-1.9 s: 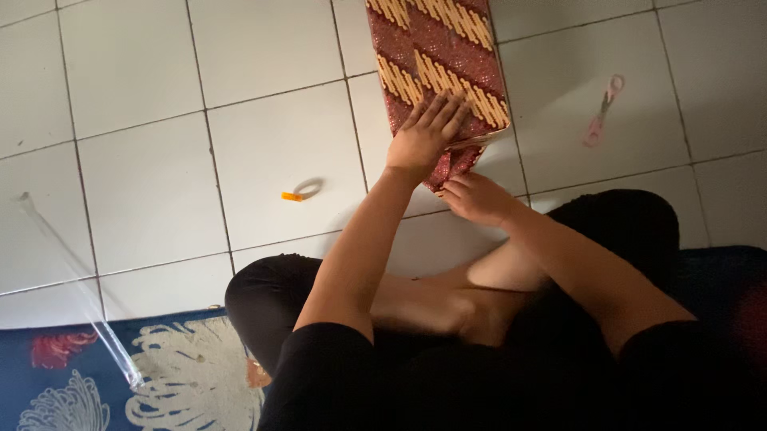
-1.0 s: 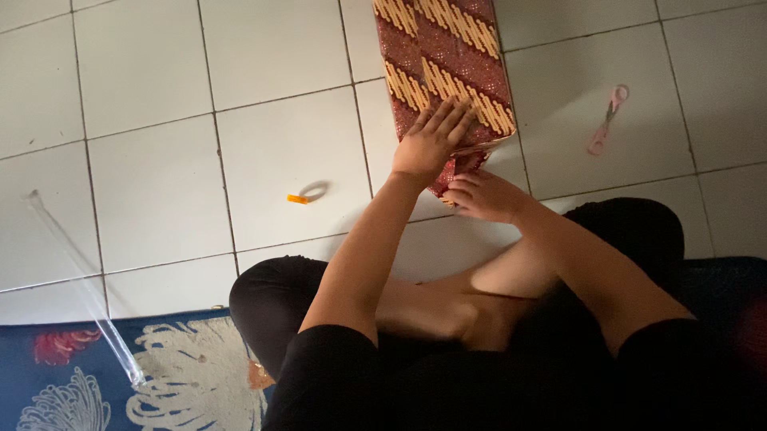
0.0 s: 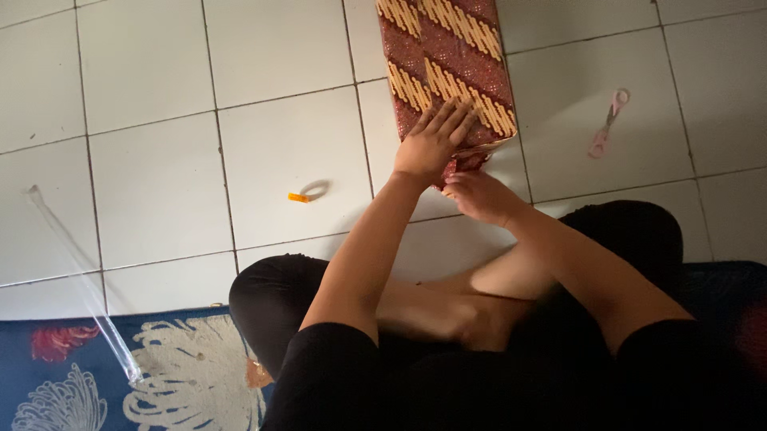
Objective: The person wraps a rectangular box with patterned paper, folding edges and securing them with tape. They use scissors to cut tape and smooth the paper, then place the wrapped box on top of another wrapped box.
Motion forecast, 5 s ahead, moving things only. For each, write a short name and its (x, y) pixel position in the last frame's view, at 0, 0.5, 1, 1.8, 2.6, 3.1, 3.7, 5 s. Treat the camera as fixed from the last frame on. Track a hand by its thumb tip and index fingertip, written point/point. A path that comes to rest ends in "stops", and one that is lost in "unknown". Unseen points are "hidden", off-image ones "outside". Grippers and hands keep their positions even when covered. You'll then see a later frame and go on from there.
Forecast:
box wrapped in maroon and yellow patterned paper: (446, 69) (446, 66) (446, 65) (434, 64) (443, 70) (443, 71) (445, 65) (462, 70)
left hand: (439, 177)/(469, 116) (444, 166)/(469, 114) (434, 163)/(472, 121) (438, 142)/(465, 110) (411, 167)/(371, 125) (409, 171)/(399, 150) (439, 144)/(452, 114) (481, 162)/(481, 125)
right hand: (458, 201)/(448, 193) (455, 183)/(444, 176) (448, 167)/(443, 169) (459, 169)/(474, 124) (460, 150)/(475, 125) (457, 153)/(474, 130) (447, 154)/(467, 132) (320, 193)/(309, 187)

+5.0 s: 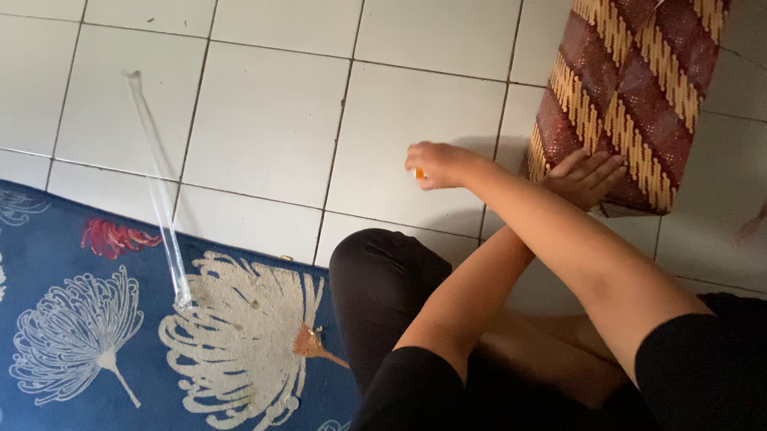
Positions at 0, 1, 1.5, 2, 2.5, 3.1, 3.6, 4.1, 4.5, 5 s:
box wrapped in maroon and yellow patterned paper: (627, 102) (623, 110) (625, 116) (626, 113) (627, 97) (667, 127) (720, 181) (724, 197) (749, 178) (751, 170)
small orange tape roll: (419, 172) (639, 228) (634, 230) hidden hidden (703, 231) outside outside (760, 291) outside
left hand: (603, 205)/(621, 167) (581, 195)/(609, 164) (581, 193)/(614, 161) (582, 192)/(616, 161) (583, 191)/(608, 164) (630, 184)/(659, 144) (735, 244)/(745, 213) (724, 261)/(732, 232) (718, 255)/(736, 219) (670, 277)/(729, 212)
right hand: (418, 180)/(407, 170) (604, 210)/(600, 207) (601, 217)/(599, 214) (587, 218)/(593, 214) (603, 210)/(606, 210) (677, 221)/(682, 219) (752, 294)/(754, 288) (764, 318)/outside (711, 264)/(732, 271) (719, 256)/(729, 261)

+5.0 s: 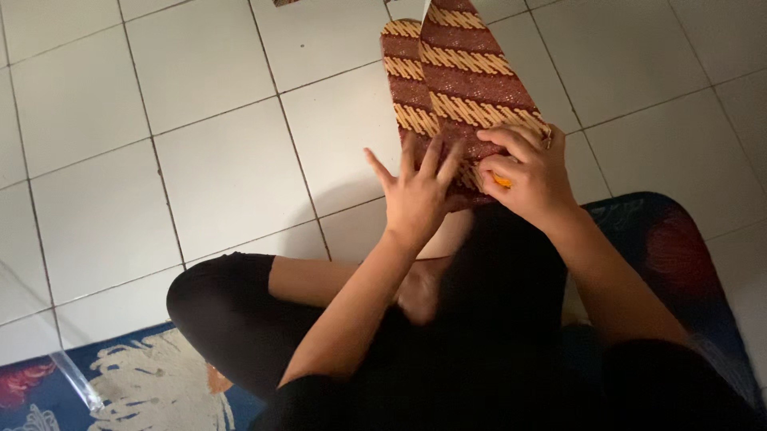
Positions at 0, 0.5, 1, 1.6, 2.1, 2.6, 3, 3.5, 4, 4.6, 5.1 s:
box wrapped in maroon and yellow patterned paper: (463, 98) (470, 93) (486, 95) (490, 88) (490, 85) (490, 84) (493, 82) (481, 84) (490, 80) stops
small orange tape roll: (502, 180) (527, 167) (575, 169) (548, 160) (528, 160) (549, 170) (557, 148) (514, 117) (508, 120) (501, 117) (501, 115)
left hand: (466, 202)/(462, 135) (472, 177)/(467, 131) (483, 173)/(485, 122) (489, 166)/(497, 116) (497, 161)/(497, 134) (494, 157)/(499, 133) (492, 159)/(500, 125) (497, 163)/(504, 98) (497, 162)/(499, 121) (498, 166)/(495, 118) (499, 163)/(494, 117)
right hand: (484, 170)/(489, 171) (517, 171)/(517, 165) (585, 160)/(578, 160) (533, 171)/(535, 144) (530, 162)/(537, 142) (525, 170)/(519, 159) (536, 145)/(537, 142) (522, 99)/(522, 92) (529, 101)/(527, 97) (526, 104)/(529, 74) (540, 96)/(546, 79)

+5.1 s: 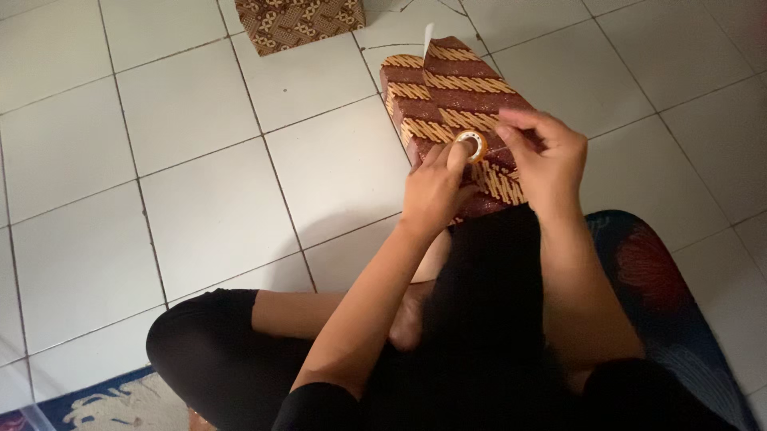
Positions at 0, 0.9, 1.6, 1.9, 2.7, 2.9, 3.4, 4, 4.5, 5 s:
box wrapped in maroon and yellow patterned paper: (458, 117) (462, 118) (474, 117) (476, 118) (477, 112) (474, 107) (487, 90) (503, 103) (509, 112) (513, 116)
small orange tape roll: (470, 146) (477, 142) (493, 196) (462, 206) (489, 178) (534, 233) (529, 204) (553, 159) (568, 157) (572, 166)
left hand: (473, 189)/(464, 147) (472, 185)/(475, 140) (472, 177)/(474, 128) (474, 178)/(477, 135) (474, 176)/(477, 135) (472, 179)/(476, 138) (479, 165)/(494, 116) (492, 142)/(506, 82) (497, 146)/(509, 81) (501, 149)/(508, 93)
right hand: (501, 128)/(504, 112) (570, 104)/(576, 96) (510, 189)/(512, 182) (478, 196)/(485, 185) (529, 193)/(534, 188) (570, 172)/(569, 172) (522, 166)/(513, 158) (527, 135)/(505, 133) (545, 124)/(504, 124) (523, 135)/(513, 108)

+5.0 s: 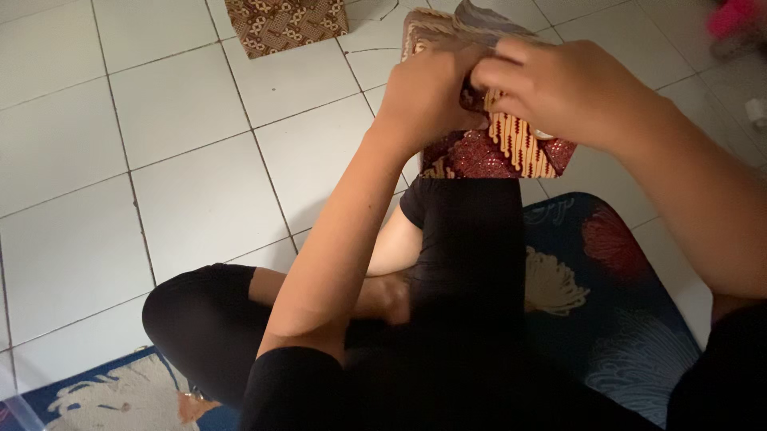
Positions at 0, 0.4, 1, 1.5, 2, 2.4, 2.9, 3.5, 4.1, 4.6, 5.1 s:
box wrapped in maroon and yellow patterned paper: (488, 89) (489, 86) (480, 82) (490, 80) (492, 83) (491, 83) (489, 85) (492, 87) (466, 93) (334, 128) (279, 109)
small orange tape roll: (542, 132) (549, 135) (531, 137) (510, 145) (519, 142) (566, 104) (566, 95) (570, 88) (542, 92) (386, 128) (348, 178)
left hand: (479, 121)/(483, 67) (493, 119)/(490, 62) (482, 108)/(486, 58) (482, 105)/(483, 52) (484, 104)/(488, 52) (483, 103)/(484, 56) (481, 101)/(482, 56) (482, 102)/(481, 52) (449, 101)/(444, 70) (310, 146)/(312, 127) (298, 178)/(295, 158)
right hand: (498, 106)/(487, 81) (505, 112)/(516, 79) (523, 113)/(548, 80) (518, 140)/(562, 111) (506, 154)/(529, 127) (563, 98)/(558, 87) (535, 98)/(554, 81) (532, 87)/(560, 82) (506, 92)/(531, 77) (374, 142)/(377, 115) (353, 177)/(346, 168)

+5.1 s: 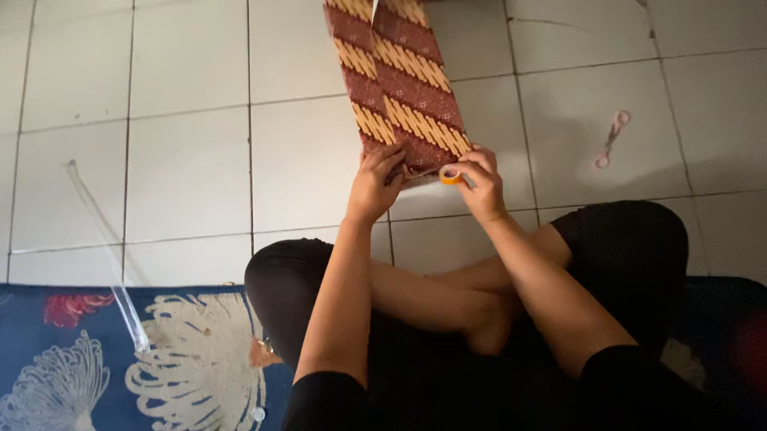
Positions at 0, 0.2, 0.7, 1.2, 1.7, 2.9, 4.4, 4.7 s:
box wrapped in maroon and yellow patterned paper: (398, 90) (394, 94) (382, 102) stops
small orange tape roll: (451, 175) (449, 175) (440, 179) (442, 180) (441, 182) (439, 184) (446, 189) (448, 192)
pink-handled scissors: (612, 139) (612, 139) (612, 139) (609, 131) (575, 153) (489, 156) (441, 148) (508, 159)
left hand: (401, 169)/(403, 147) (394, 178)/(393, 163) (440, 179)/(441, 177) (442, 182)/(437, 174) (441, 184)/(438, 175) (441, 188)/(433, 177) (450, 191)/(445, 181) (444, 187)/(443, 182)
right hand: (455, 174)/(452, 165) (452, 177)/(451, 171) (495, 174)/(494, 165) (588, 162)/(611, 139) (552, 173)/(578, 144) (508, 146)/(506, 145) (445, 146)/(460, 135) (517, 154)/(525, 146)

